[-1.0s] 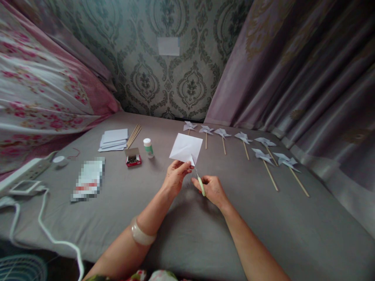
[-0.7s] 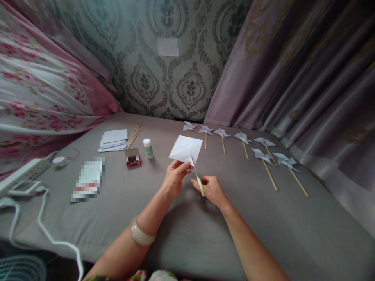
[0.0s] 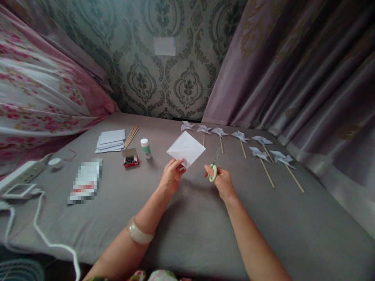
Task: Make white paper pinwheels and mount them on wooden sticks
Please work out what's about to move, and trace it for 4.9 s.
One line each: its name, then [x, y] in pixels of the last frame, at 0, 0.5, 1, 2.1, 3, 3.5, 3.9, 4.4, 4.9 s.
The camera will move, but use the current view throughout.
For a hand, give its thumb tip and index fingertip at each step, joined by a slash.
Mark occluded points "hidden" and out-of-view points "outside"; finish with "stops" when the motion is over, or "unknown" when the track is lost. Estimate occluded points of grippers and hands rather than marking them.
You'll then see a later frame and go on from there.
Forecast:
white paper square: [186, 150] [196, 161] [198, 167] [190, 146] [194, 145] stops
green-handled scissors: [215, 165] [224, 161] [219, 164] [216, 163] [200, 174] stops
left hand: [185, 161]/[182, 161] [189, 165]/[189, 163] [191, 164]/[189, 162] [193, 159]/[187, 162] [195, 156]/[191, 159] stops
right hand: [206, 166]/[207, 174] [213, 162]/[212, 168] [208, 168]/[212, 172] [206, 164]/[210, 173] [193, 176]/[199, 188] stops

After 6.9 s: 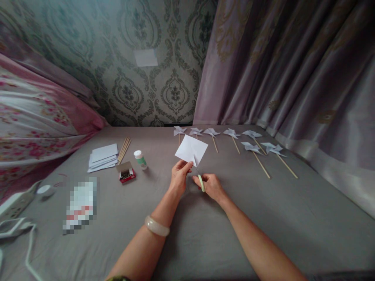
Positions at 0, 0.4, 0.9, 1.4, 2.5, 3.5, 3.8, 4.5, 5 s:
white paper square: [192, 150] [191, 150] [191, 150] [193, 151] [190, 149] [188, 149] [188, 149] [189, 149] [184, 149]
left hand: [194, 163]/[191, 163] [194, 163]/[191, 162] [194, 163]/[191, 163] [194, 163]/[190, 164] [192, 162]/[189, 161] [193, 162]/[189, 163] [192, 162]/[189, 162] [193, 162]/[189, 163] [186, 160]/[183, 161]

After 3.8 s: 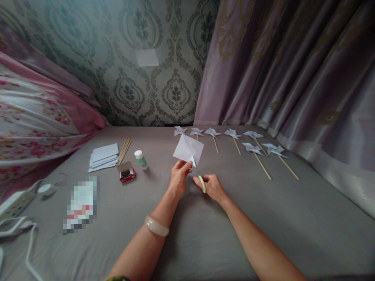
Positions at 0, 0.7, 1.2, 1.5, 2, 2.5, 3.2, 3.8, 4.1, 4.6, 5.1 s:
white paper square: [189, 149] [189, 150] [184, 149] [189, 152] [200, 162] [203, 160] [200, 155] [184, 149] [187, 150] stops
green-handled scissors: [199, 175] [199, 175] [199, 179] [220, 162] [223, 160] [221, 162] [220, 163] [200, 176] stops
left hand: [193, 163]/[190, 163] [193, 163]/[190, 163] [187, 160]/[183, 162] [185, 162]/[181, 165] [192, 166]/[193, 162] [195, 162]/[193, 161] [201, 167]/[198, 165] [187, 159]/[184, 159] [190, 160]/[187, 161] stops
right hand: [192, 179]/[200, 188] [192, 179]/[201, 188] [194, 186]/[200, 190] [209, 166]/[208, 170] [212, 163]/[215, 170] [211, 164]/[216, 170] [210, 164]/[211, 169] [193, 184]/[201, 189] stops

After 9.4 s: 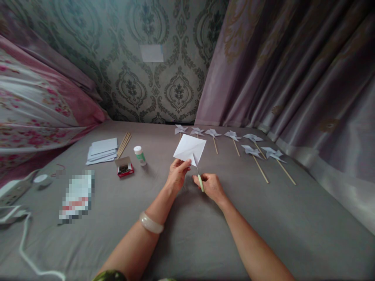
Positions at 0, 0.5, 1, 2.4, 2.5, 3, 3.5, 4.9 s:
white paper square: [190, 149] [189, 151] [176, 153] [195, 161] [196, 163] [198, 168] [197, 174] [198, 175]
green-handled scissors: [199, 175] [199, 175] [205, 187] [252, 190] stops
left hand: [192, 161]/[188, 158] [192, 161]/[187, 158] [180, 160]/[176, 160] [188, 166]/[189, 161] [189, 167]/[189, 162] [189, 169]/[187, 168] [185, 174]/[185, 168] [145, 156]/[135, 155]
right hand: [192, 178]/[199, 186] [192, 177]/[199, 186] [204, 191]/[216, 196] [213, 161]/[209, 162] [208, 159]/[205, 160] [205, 169]/[205, 169] [205, 175]/[204, 168] [205, 175]/[203, 174]

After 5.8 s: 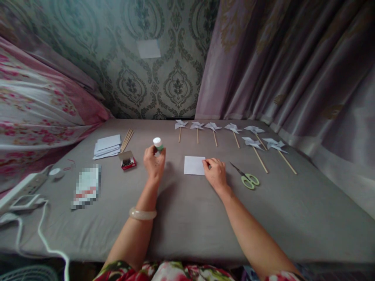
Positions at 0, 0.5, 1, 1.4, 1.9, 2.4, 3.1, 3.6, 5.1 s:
green and white glue stick: [159, 146] [193, 155] [196, 156] [213, 147] [216, 146] [217, 151] [219, 152] [209, 148] [198, 156]
left hand: [163, 150]/[160, 148] [196, 161]/[195, 156] [198, 161]/[198, 157] [178, 160]/[180, 161] [192, 173]/[192, 172] [191, 172]/[192, 173] [191, 172]/[192, 173] [191, 178]/[194, 177] [196, 177]/[196, 174]
right hand: [204, 162]/[203, 163] [201, 158]/[196, 155] [198, 164]/[198, 157] [217, 151]/[218, 150] [222, 142]/[222, 147] [219, 145]/[216, 151] [220, 145]/[211, 152] [211, 142]/[214, 144] [194, 160]/[197, 157]

